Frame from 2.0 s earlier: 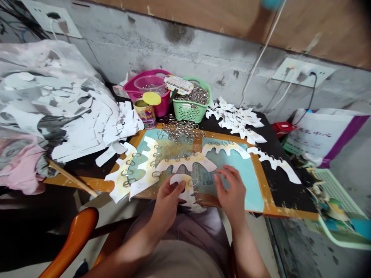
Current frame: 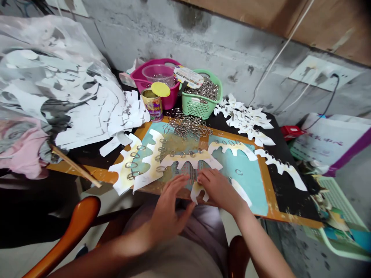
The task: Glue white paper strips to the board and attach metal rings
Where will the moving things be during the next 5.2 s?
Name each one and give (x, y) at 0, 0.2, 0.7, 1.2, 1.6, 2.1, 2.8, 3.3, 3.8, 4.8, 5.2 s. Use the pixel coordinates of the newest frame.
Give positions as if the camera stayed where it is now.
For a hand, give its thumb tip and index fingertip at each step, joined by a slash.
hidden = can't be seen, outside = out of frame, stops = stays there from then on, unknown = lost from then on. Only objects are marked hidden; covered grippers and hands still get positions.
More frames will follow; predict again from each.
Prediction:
left hand: (190, 205)/(189, 183) (198, 186)/(202, 171) (198, 186)/(202, 191) (197, 188)/(204, 191) (199, 188)/(203, 184) (201, 188)/(202, 192) (198, 185)/(202, 189) (202, 185)/(203, 188) (198, 194)/(203, 194) (201, 187)/(201, 190) (195, 184)/(201, 183)
right hand: (201, 189)/(199, 184) (203, 184)/(198, 183) (209, 189)/(203, 185) (211, 193)/(204, 192) (209, 194)/(203, 189) (216, 197)/(205, 187) (213, 197)/(209, 181) (214, 197)/(212, 180) (209, 199)/(202, 191) (204, 198)/(199, 195) (205, 199)/(199, 195)

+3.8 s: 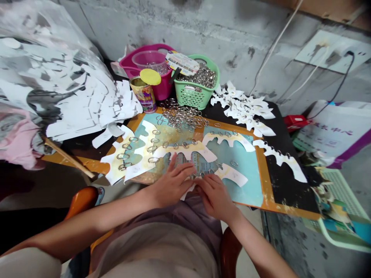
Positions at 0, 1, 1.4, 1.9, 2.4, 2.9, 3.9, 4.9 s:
left hand: (189, 185)/(194, 184) (193, 177)/(193, 181) (186, 175)/(193, 174) (189, 178)/(198, 182) (186, 175)/(195, 178) (190, 176)/(197, 180) (190, 175)/(201, 169) (186, 178)/(194, 177)
right hand: (201, 190)/(193, 182) (196, 189)/(191, 186) (197, 190)/(191, 185) (197, 192)/(191, 186) (198, 191)/(192, 183) (198, 190)/(193, 186) (197, 183)/(194, 184) (198, 189)/(190, 187)

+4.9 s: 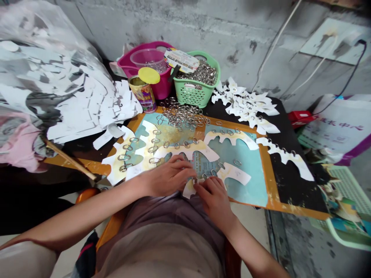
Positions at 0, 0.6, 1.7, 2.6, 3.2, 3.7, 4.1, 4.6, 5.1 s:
white notched paper strip with metal rings: (214, 175) (215, 176) (214, 175) (214, 180) (209, 183) (213, 179) (209, 181) (209, 182) (212, 178)
left hand: (188, 178)/(196, 177) (189, 180)/(194, 183) (195, 187)/(194, 187) (192, 186)/(196, 186) (193, 190)/(199, 186) (193, 189)/(197, 188) (192, 191)/(197, 188) (193, 192)/(199, 185) (192, 185)/(196, 182)
right hand: (201, 190)/(193, 187) (201, 190)/(194, 185) (207, 184)/(200, 176) (204, 186)/(197, 184) (214, 185)/(201, 181) (202, 181)/(200, 182) (206, 181)/(203, 184) (208, 184)/(203, 176) (206, 189)/(204, 171)

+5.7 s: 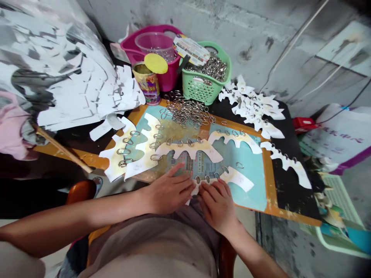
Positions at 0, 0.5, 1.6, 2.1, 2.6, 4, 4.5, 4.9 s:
white notched paper strip with metal rings: (214, 180) (205, 187) (198, 195) (195, 204) (190, 197) (180, 193) (177, 187) (177, 202)
left hand: (190, 195)/(196, 188) (188, 193)/(194, 186) (193, 189)/(196, 167) (191, 198)/(190, 166) (165, 177)/(191, 165) (172, 198)/(185, 196) (178, 173)/(174, 184) (177, 171)/(176, 181)
right hand: (201, 197)/(197, 192) (201, 185)/(201, 188) (197, 193)/(198, 196) (190, 202)/(201, 210) (193, 185)/(193, 195) (193, 178)/(190, 185) (197, 182)/(184, 189) (181, 187)/(178, 197)

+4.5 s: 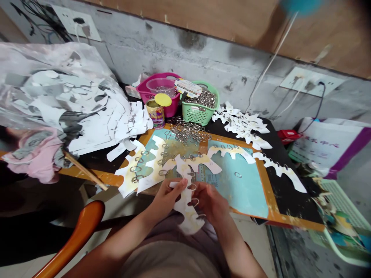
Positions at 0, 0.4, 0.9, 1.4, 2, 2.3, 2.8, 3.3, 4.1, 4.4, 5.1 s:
white notched paper strip with metal rings: (185, 193) (187, 207) (191, 198) (190, 196) (188, 192) (192, 193) (183, 186) (186, 190) (192, 189) (192, 188) (204, 190)
left hand: (186, 181)/(181, 193) (185, 179)/(184, 190) (191, 190)/(185, 203) (185, 187)/(183, 193) (188, 191)/(188, 188) (197, 187)/(189, 185) (200, 186)/(192, 187) (201, 184)/(193, 188) (191, 180)/(192, 188) (200, 192)/(193, 191) (179, 221)/(193, 181)
right hand: (202, 186)/(191, 195) (189, 193)/(187, 204) (201, 182)/(193, 198) (197, 195)/(194, 199) (199, 192)/(202, 207) (205, 199)/(203, 208) (197, 202)/(210, 211) (203, 198)/(207, 213) (204, 193)/(204, 201) (208, 191)/(203, 199) (218, 191)/(218, 201)

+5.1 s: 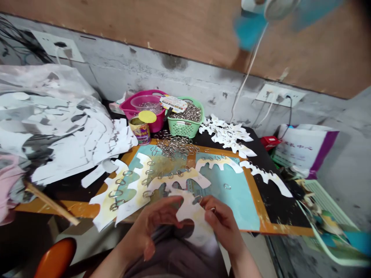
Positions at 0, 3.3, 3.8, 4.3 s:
white notched paper strip with metal rings: (267, 176) (267, 176) (265, 171) (259, 165)
right hand: (205, 211)/(207, 221) (275, 172)/(272, 164) (259, 170)/(260, 168) (258, 173)/(264, 167)

